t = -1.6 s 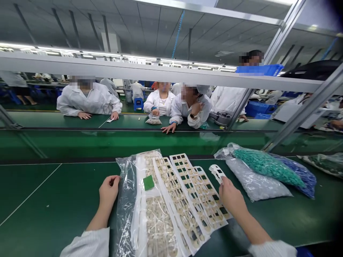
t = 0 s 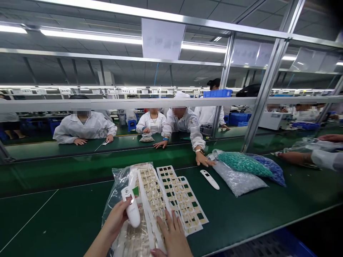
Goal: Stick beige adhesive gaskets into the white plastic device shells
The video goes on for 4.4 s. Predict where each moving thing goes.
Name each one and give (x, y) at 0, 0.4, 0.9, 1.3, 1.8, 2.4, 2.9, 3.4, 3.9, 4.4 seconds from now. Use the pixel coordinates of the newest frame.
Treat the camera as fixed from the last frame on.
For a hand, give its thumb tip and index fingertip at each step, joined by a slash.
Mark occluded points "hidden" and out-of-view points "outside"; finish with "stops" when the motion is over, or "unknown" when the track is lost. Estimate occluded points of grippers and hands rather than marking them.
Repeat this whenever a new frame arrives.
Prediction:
white plastic device shell: (131, 207) (137, 214) (155, 190) (149, 191) (137, 178) (137, 183) stops
sheet of beige adhesive gaskets: (154, 203) (155, 204) (155, 204) (155, 204) (159, 189) (154, 196) (150, 189) stops
partly used gasket sheet with square holes: (172, 197) (174, 199) (171, 190) (164, 178) (153, 156) stops
left hand: (132, 197)/(134, 196) (137, 202)/(140, 200) (155, 182)/(157, 183) (147, 182)/(152, 182) (145, 171)/(146, 172) (144, 175)/(145, 177) stops
right hand: (157, 251)/(158, 216) (188, 223)/(185, 208) (177, 183)/(178, 177) (170, 173)/(171, 176) (153, 166)/(154, 168) (150, 172)/(149, 172) (149, 174)/(149, 173) (149, 172)/(150, 172) (150, 170)/(151, 173) (152, 171)/(150, 175)

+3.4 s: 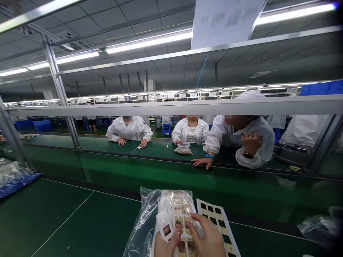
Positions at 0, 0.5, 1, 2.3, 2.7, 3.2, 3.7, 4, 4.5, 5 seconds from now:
white plastic device shell: (167, 233) (168, 233) (168, 233) (156, 226) (152, 205) outside outside outside stops
sheet of beige adhesive gaskets: (184, 232) (186, 235) (183, 235) (176, 244) (170, 244) (175, 237) stops
beige adhesive gasket: hidden hidden (189, 227) (211, 229) (217, 231) (231, 246) outside outside outside outside
left hand: (181, 229)/(181, 228) (183, 228)/(182, 228) (182, 229)/(180, 225) (163, 226)/(160, 210) (160, 210)/(158, 201) outside/(223, 243) outside outside outside outside
right hand: (191, 222)/(190, 217) (191, 217)/(191, 220) (195, 221)/(191, 226) (217, 221)/(218, 227) (224, 225)/(226, 229) (239, 238)/(246, 251) outside (237, 253)/outside (234, 253)/outside (233, 253)/outside

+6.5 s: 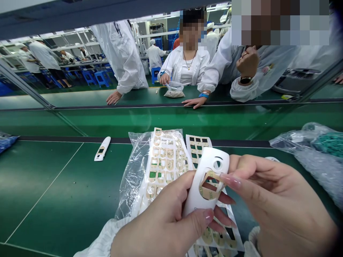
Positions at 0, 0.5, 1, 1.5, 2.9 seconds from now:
white plastic device shell: (205, 191) (206, 192) (207, 192) (207, 193) (198, 199)
beige adhesive gasket: (211, 186) (211, 187) (212, 186) (211, 186) (201, 191)
left hand: (216, 209)/(225, 185) (221, 212)/(227, 183) (218, 211)/(227, 187) (217, 211)/(226, 187) (199, 175)/(214, 188)
right hand: (240, 182)/(234, 182) (227, 182)/(237, 191) (224, 179)/(232, 187) (223, 182)/(233, 189) (209, 189)/(216, 192)

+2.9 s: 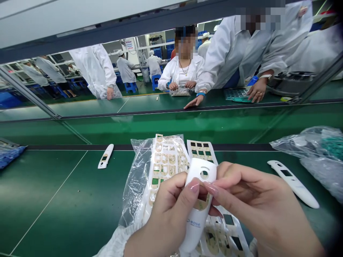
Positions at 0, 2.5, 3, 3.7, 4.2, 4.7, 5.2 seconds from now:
white plastic device shell: (198, 205) hidden (155, 177) (226, 167) (240, 178) stops
white plastic device shell: (293, 183) (293, 183) (293, 183) (293, 183) (299, 183) (287, 179) (169, 172)
beige adhesive gasket: (200, 196) hidden (155, 176) (225, 160) (238, 170) stops
right hand: (208, 194)/(215, 197) (217, 117)/(232, 112) unknown

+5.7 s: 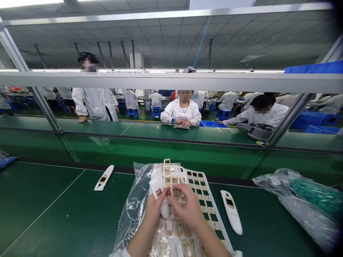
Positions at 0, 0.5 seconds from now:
white plastic device shell: (160, 198) (182, 188)
sheet of beige adhesive gaskets: (175, 201) (189, 194)
left hand: (167, 190)/(169, 188) (182, 190)/(186, 186)
right hand: (172, 196)/(172, 186) (193, 182)/(193, 169)

